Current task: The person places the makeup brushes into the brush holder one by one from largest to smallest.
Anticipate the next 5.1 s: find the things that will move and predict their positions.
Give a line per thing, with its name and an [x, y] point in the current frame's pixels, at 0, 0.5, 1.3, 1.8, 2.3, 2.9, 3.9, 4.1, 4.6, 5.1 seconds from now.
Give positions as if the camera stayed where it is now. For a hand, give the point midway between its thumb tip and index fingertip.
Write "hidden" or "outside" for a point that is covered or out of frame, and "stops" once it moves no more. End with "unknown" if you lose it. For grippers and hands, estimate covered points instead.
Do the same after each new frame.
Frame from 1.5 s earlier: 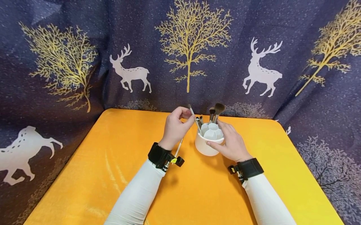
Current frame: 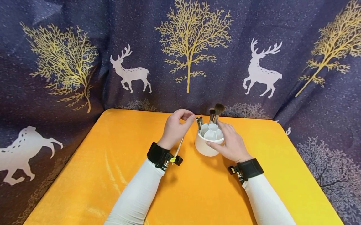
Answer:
left hand: [193, 116] [187, 117] [183, 126] [181, 130] [180, 139] [179, 144] stops

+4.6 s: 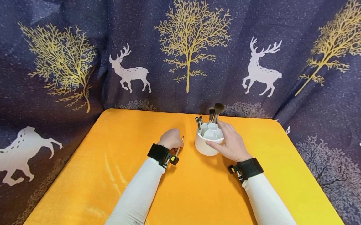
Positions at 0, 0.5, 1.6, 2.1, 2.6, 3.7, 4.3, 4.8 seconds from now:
slim white-handled makeup brush: [179, 148] [179, 147] [181, 139] [185, 133] [187, 126] [194, 121] [197, 123] [199, 125]
left hand: [178, 146] [179, 145] [181, 134] [185, 127] [187, 120] [192, 115] [195, 117] [198, 120]

